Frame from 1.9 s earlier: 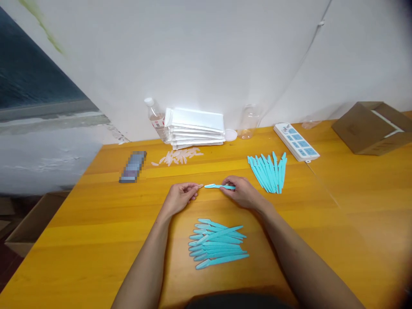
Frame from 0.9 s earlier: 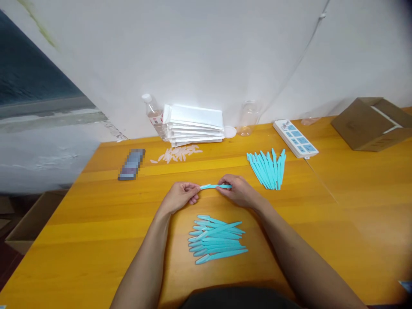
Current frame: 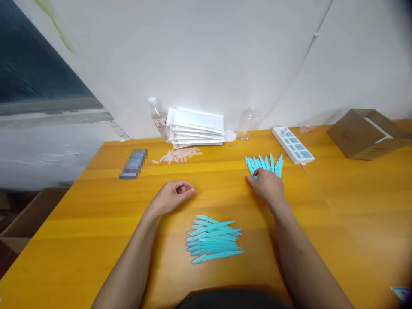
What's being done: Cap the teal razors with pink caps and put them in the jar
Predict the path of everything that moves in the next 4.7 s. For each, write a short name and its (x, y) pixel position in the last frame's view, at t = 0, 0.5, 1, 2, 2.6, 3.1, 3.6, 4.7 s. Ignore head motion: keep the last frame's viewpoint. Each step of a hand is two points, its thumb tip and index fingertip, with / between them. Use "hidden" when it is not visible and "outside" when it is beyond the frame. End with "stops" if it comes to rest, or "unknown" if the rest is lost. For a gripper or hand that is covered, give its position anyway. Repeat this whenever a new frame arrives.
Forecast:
teal razor: hidden hidden (260, 170) (221, 178) (217, 185) (215, 183) (215, 185) hidden
pink cap: hidden hidden hidden (219, 212) (196, 178) (196, 181) (198, 183) hidden
left hand: (195, 191)/(193, 193) (194, 156)/(195, 154) (193, 156)/(193, 159) (219, 209)/(225, 213) (196, 181)/(197, 173) (195, 179)/(197, 177) (197, 182)/(201, 184) (202, 225)/(209, 212)
right hand: (250, 176)/(255, 176) (255, 174)/(257, 173) (257, 170)/(256, 173) (222, 178)/(226, 182) (219, 185)/(222, 188) (219, 183)/(221, 188) (219, 185)/(221, 191) (240, 175)/(242, 179)

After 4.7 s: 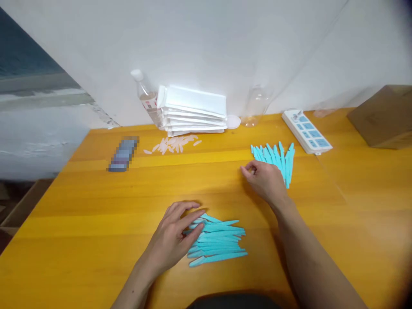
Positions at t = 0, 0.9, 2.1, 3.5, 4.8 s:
teal razor: hidden hidden (216, 183) (215, 210) (215, 210)
pink cap: hidden hidden (195, 183) (200, 202) (200, 202)
teal razor: hidden hidden hidden (232, 164) (221, 183)
left hand: (200, 226)/(208, 211) (200, 143)/(198, 147) (194, 184)/(192, 182) unknown
right hand: (245, 167)/(246, 172) (263, 163)/(263, 164) (222, 182)/(222, 188) (239, 167)/(237, 169) (222, 184)/(234, 195)

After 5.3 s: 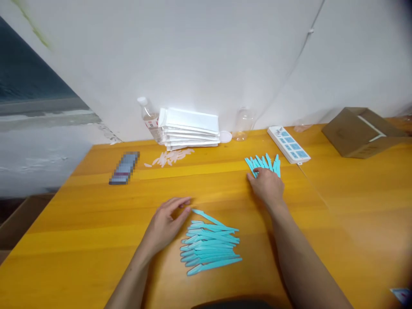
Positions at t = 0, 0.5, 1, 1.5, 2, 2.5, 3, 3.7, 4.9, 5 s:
teal razor: hidden hidden (257, 173) (227, 184) (210, 189) (210, 188) (211, 186) (214, 208) (217, 224) (217, 224)
pink cap: hidden hidden hidden hidden (189, 187) (193, 183) (198, 183) (198, 204) hidden hidden
left hand: (190, 211)/(193, 201) (182, 164)/(184, 161) (183, 158)/(183, 160) (184, 169)/(186, 171) (188, 180)/(187, 183) (189, 179)/(186, 179) (192, 180)/(188, 180) (198, 206)/(200, 203) (180, 163)/(179, 164) (184, 167)/(183, 163)
right hand: (250, 174)/(253, 173) (258, 173)/(261, 172) (256, 172)/(258, 173) (225, 179)/(225, 182) (209, 189)/(211, 196) (210, 189)/(209, 193) (212, 187)/(208, 191) (214, 195)/(217, 205) (250, 173)/(252, 175) (250, 174)/(250, 175)

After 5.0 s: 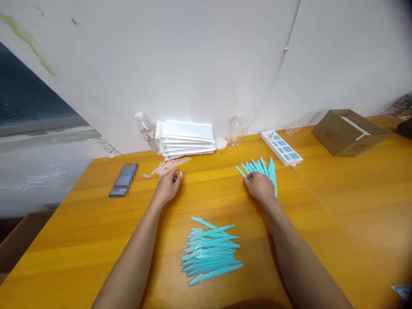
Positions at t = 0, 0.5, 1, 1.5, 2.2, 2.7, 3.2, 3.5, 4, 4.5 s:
teal razor: (245, 176) (223, 184) (212, 191) (212, 195) (212, 196) (211, 213) (210, 221) stops
pink cap: (178, 173) (191, 189) (194, 189) (196, 194) (196, 196) (194, 212) (193, 224) stops
teal razor: hidden hidden hidden hidden hidden hidden (239, 180) (234, 183) (212, 195) (211, 195)
left hand: (182, 175)/(182, 171) (188, 190)/(188, 187) (189, 191)/(191, 186) (192, 194)/(196, 196) (194, 196)/(196, 200) (191, 211)/(195, 215) (169, 187)/(169, 185) (167, 174)/(167, 176) (188, 191)/(189, 190) (189, 195)/(189, 195)
right hand: (246, 179)/(247, 179) (222, 188)/(223, 190) (213, 193)/(212, 197) (214, 196)/(213, 200) (214, 196)/(213, 200) (238, 180)/(241, 182) (241, 181)/(243, 180) (236, 183)/(236, 185) (214, 196)/(213, 196) (213, 195)/(212, 196)

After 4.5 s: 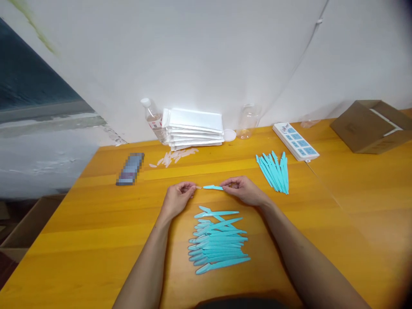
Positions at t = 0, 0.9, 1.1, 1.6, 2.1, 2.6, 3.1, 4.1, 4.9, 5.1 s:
teal razor: (219, 188) (220, 188) (219, 189) (221, 220) (221, 220) (221, 220) (221, 220) (221, 220) hidden hidden
pink cap: (198, 187) (198, 187) (205, 189) (202, 218) hidden hidden hidden hidden hidden hidden
teal razor: hidden hidden hidden hidden (272, 174) (224, 181) (219, 185) (220, 186) (221, 217) (221, 217)
pink cap: hidden hidden hidden hidden hidden hidden (193, 176) (202, 185) (202, 214) hidden
left hand: (197, 187)/(195, 187) (198, 187)/(197, 190) (204, 189)/(202, 193) (201, 216)/(202, 220) (177, 187)/(174, 187) (179, 161)/(177, 162) (192, 177)/(192, 177) (199, 184)/(199, 184) (200, 213)/(202, 214) (182, 188)/(182, 189)
right hand: (222, 188)/(219, 189) (223, 188)/(221, 189) (222, 189)/(219, 191) (253, 166)/(254, 172) (271, 174)/(274, 175) (230, 183)/(232, 184) (224, 186)/(226, 187) (225, 186)/(226, 188) (258, 168)/(261, 173) (269, 171)/(274, 172)

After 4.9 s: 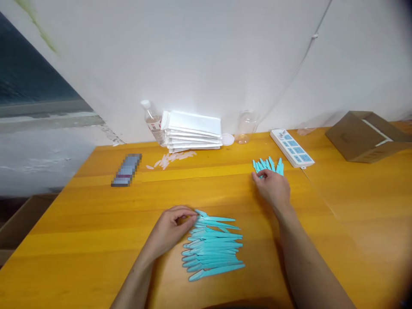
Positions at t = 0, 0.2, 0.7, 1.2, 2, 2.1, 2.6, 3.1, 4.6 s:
teal razor: hidden hidden (265, 178) (264, 180) (217, 187) (219, 191) (223, 197) (222, 201) hidden
pink cap: hidden hidden hidden hidden (201, 187) (200, 187) (206, 195) (209, 202) hidden
left hand: (196, 218)/(198, 218) (178, 192)/(179, 192) (169, 167)/(168, 167) (167, 169)/(167, 171) (198, 190)/(195, 190) (196, 192)/(195, 192) (197, 200)/(200, 201) (206, 206)/(210, 208) (177, 167)/(176, 169)
right hand: (254, 174)/(258, 178) (265, 177)/(270, 178) (265, 178)/(267, 179) (265, 180)/(265, 180) (217, 186)/(220, 194) (219, 190)/(223, 197) (224, 196)/(228, 204) (222, 200)/(227, 209) (222, 190)/(224, 188)

